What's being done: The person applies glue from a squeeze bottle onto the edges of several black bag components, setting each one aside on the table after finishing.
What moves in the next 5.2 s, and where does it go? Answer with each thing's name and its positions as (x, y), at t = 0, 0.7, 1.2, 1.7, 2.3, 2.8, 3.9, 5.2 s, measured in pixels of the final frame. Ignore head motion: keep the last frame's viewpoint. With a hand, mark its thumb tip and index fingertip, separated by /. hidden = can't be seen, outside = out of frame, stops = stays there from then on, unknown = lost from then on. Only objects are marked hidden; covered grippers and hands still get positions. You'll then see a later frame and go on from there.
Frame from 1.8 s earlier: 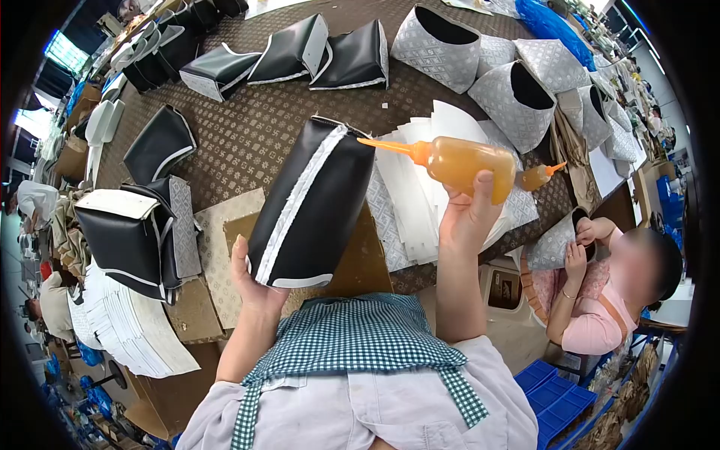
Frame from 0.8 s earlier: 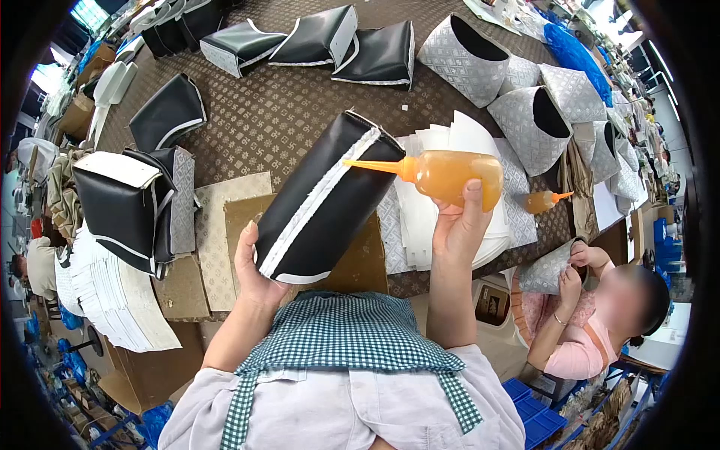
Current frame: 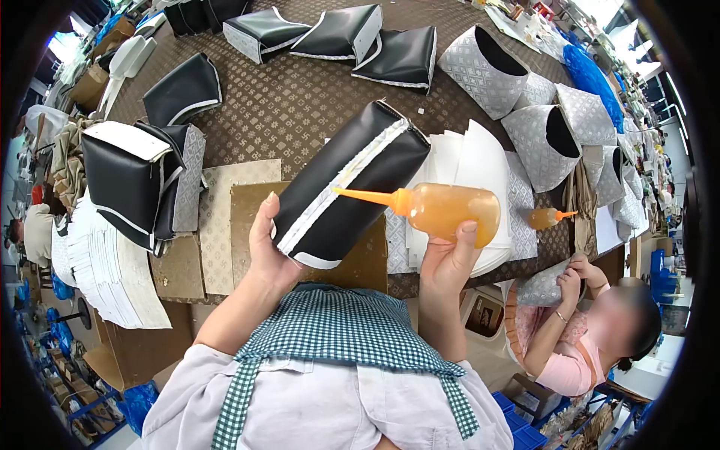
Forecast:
amber glue squeeze bottle with orange nozzle: (448, 213) (444, 222) (469, 203) (457, 198) (471, 213) (484, 202) (418, 117) (505, 235)
black bag component with white seams: (349, 186) (352, 186) (346, 187) (346, 186) (369, 173) (202, 33) (172, 97) (172, 97)
black bag component with white seams: (264, 34) (264, 34) (264, 34) (264, 34) (264, 34) (264, 34) (259, 23) (319, 111)
left hand: (268, 195)/(313, 190) (269, 193)/(312, 189) (264, 197)/(312, 192) (264, 195)/(310, 191) (305, 156)/(321, 149) (152, 17)/(154, 18) (251, 50)/(252, 49) (237, 63)/(238, 75)
right hand: (471, 223)/(471, 195) (467, 237)/(469, 201) (497, 214)/(489, 190) (481, 207)/(477, 184) (499, 230)/(489, 199) (500, 212)/(479, 192) (435, 97)/(434, 112) (532, 255)/(519, 222)

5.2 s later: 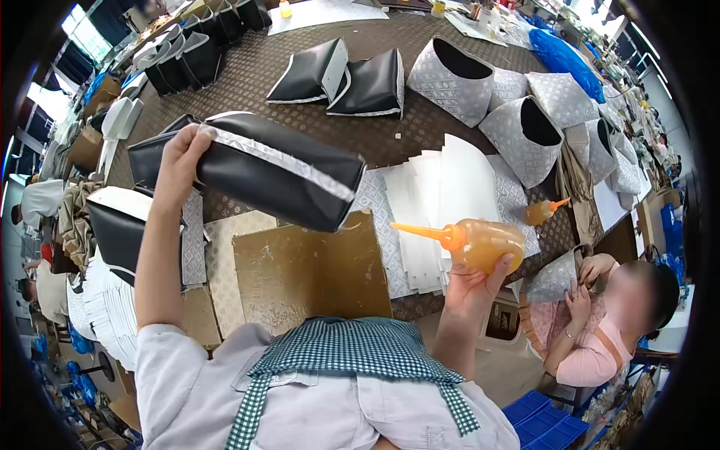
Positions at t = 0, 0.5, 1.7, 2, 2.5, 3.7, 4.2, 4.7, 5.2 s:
amber glue squeeze bottle with orange nozzle: (484, 245) (495, 256) (489, 256) (487, 262) (452, 279) (469, 272) (454, 279) (480, 258) (450, 274)
black bag component with white seams: (279, 171) (359, 247) (379, 252) (379, 251) (377, 248) (385, 247) stops
left hand: (208, 134)/(212, 144) (279, 260)/(307, 250) (305, 270)/(334, 259) (307, 271)/(335, 260) (311, 263)/(340, 252) (311, 258)/(342, 249) (308, 259)/(339, 248) stops
right hand: (513, 259)/(497, 229) (518, 273)/(516, 241) (504, 264)/(511, 247) (501, 271)/(511, 253) (475, 293)/(485, 259) (486, 285)/(496, 257) (474, 292)/(489, 260) (494, 267)/(504, 252) (469, 286)/(480, 257)

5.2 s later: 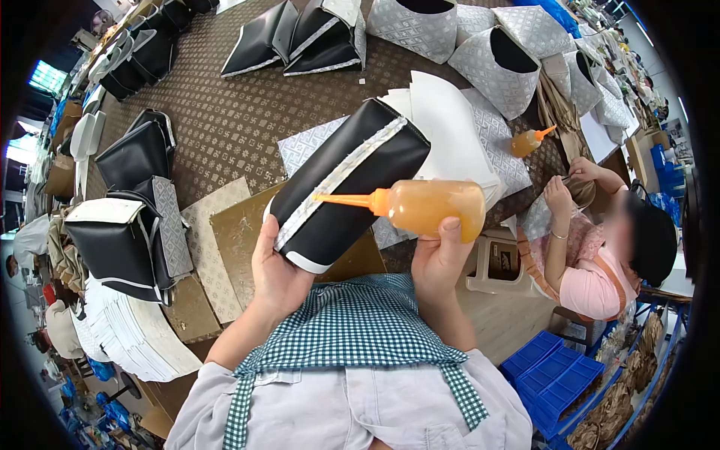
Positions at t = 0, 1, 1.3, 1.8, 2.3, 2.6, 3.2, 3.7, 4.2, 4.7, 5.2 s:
amber glue squeeze bottle with orange nozzle: (432, 208) (477, 198) (475, 191) (457, 145) (433, 125) (427, 137) (406, 180) (406, 194) (394, 207) (396, 205) (457, 150)
black bag component with white seams: (348, 184) (264, 168) (272, 145) (291, 180) (285, 180) (290, 180) (293, 180) (298, 180) (303, 181) (315, 178) (325, 176)
left hand: (267, 215)/(301, 201) (274, 162)/(275, 168) (189, 178)/(211, 160) (223, 226)/(247, 212) (220, 226)/(249, 213) (223, 225)/(251, 211) (227, 221)/(256, 206) unknown
right hand: (455, 219)/(464, 185) (503, 209)/(494, 185) (504, 206)/(494, 179) (480, 151)/(479, 131) (449, 125)/(465, 113) (448, 137)/(454, 122) (432, 182)/(435, 155) (428, 199)/(431, 164) (424, 211)/(429, 170) (425, 210)/(431, 171) (476, 154)/(484, 144)

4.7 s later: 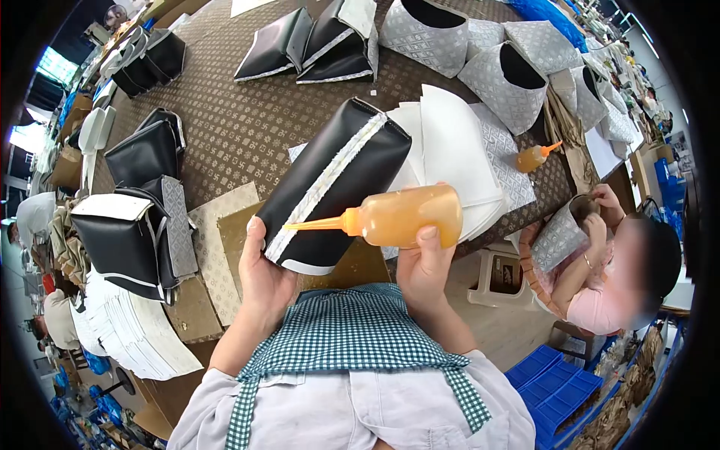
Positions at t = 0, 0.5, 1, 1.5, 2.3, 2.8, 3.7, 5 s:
amber glue squeeze bottle with orange nozzle: (407, 217) (466, 166) (445, 187) (471, 190) (469, 163) (475, 150) (499, 192) (509, 232)
black bag component with white seams: (333, 188) (328, 191) (336, 190) (210, 110) (122, 146) stops
black bag component with white seams: (274, 47) (274, 47) (274, 47) (274, 47) (274, 47) (284, 45) (316, 179) (318, 145)
left hand: (252, 218)/(281, 206) (252, 221)/(284, 208) (248, 212)/(287, 200) (129, 99)/(137, 95) (295, 96)/(286, 75) (307, 51)/(302, 47) (264, 211)/(264, 204) (242, 152)/(260, 143)
right hand: (435, 223)/(441, 186) (485, 170)/(492, 160) (469, 194)/(465, 170) (498, 204)/(485, 180) (495, 165)/(483, 153) (493, 152)/(482, 152) (522, 203)/(505, 182) (540, 248)/(529, 209)

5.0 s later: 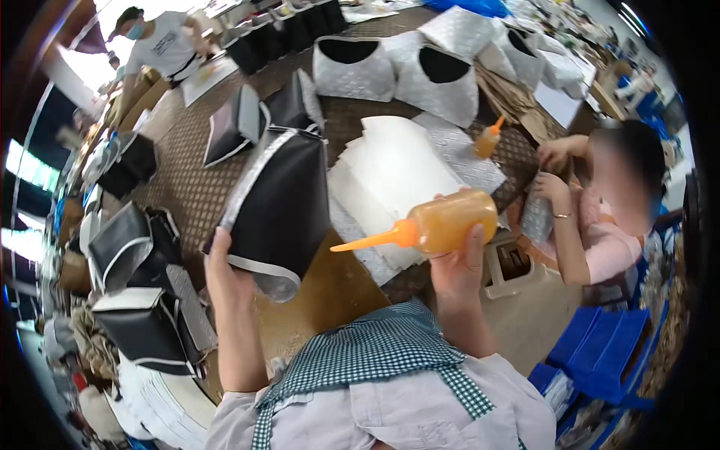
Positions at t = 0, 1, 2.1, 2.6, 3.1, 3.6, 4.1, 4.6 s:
amber glue squeeze bottle with orange nozzle: (449, 223) (380, 176) (360, 221) (356, 243) (350, 250) (367, 219) (357, 235) (362, 203)
black bag component with white seams: (276, 208) (276, 268) (273, 266) (265, 265) (264, 265) (270, 262) stops
left hand: (216, 232)/(229, 221) (240, 312)/(265, 293) (241, 308)/(266, 290) (239, 300)/(266, 282) (236, 297)/(264, 277) (239, 300)/(269, 281) (239, 303)/(267, 285) (238, 305)/(266, 287)
right hand: (481, 224)/(464, 194) (386, 174)/(411, 147) (375, 218)/(377, 195) (367, 241)/(373, 204) (362, 249)/(368, 211) (381, 220)/(382, 190) (375, 233)/(371, 202) (376, 198)/(374, 182)

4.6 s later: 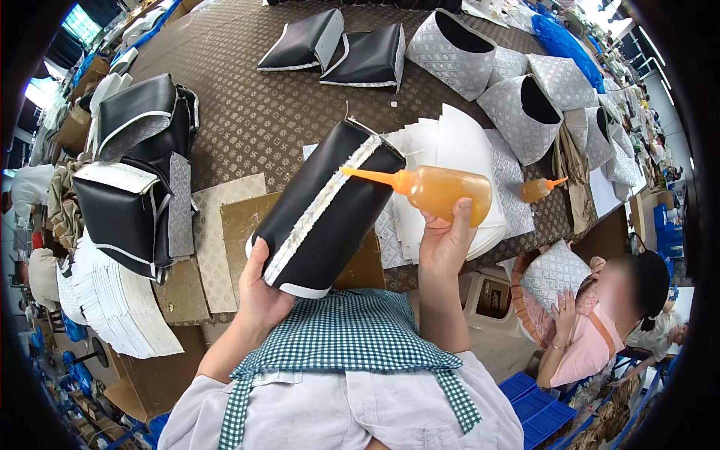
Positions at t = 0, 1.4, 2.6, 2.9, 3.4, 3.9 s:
amber glue squeeze bottle with orange nozzle: (444, 193) (466, 208) (479, 179) (469, 168) (458, 177) (435, 196)
black bag component with white seams: (328, 208) (299, 189) (327, 192) stops
left hand: (255, 237)/(292, 228) (214, 202)/(261, 179) (242, 220)/(269, 213) (242, 221)/(268, 213) (245, 223)/(270, 213) (252, 222)/(279, 211)
right hand: (465, 198)/(462, 179) (491, 220)/(481, 195) (497, 186)/(503, 172) (485, 171)/(499, 161) (477, 181)/(484, 164) (457, 201)/(460, 179)

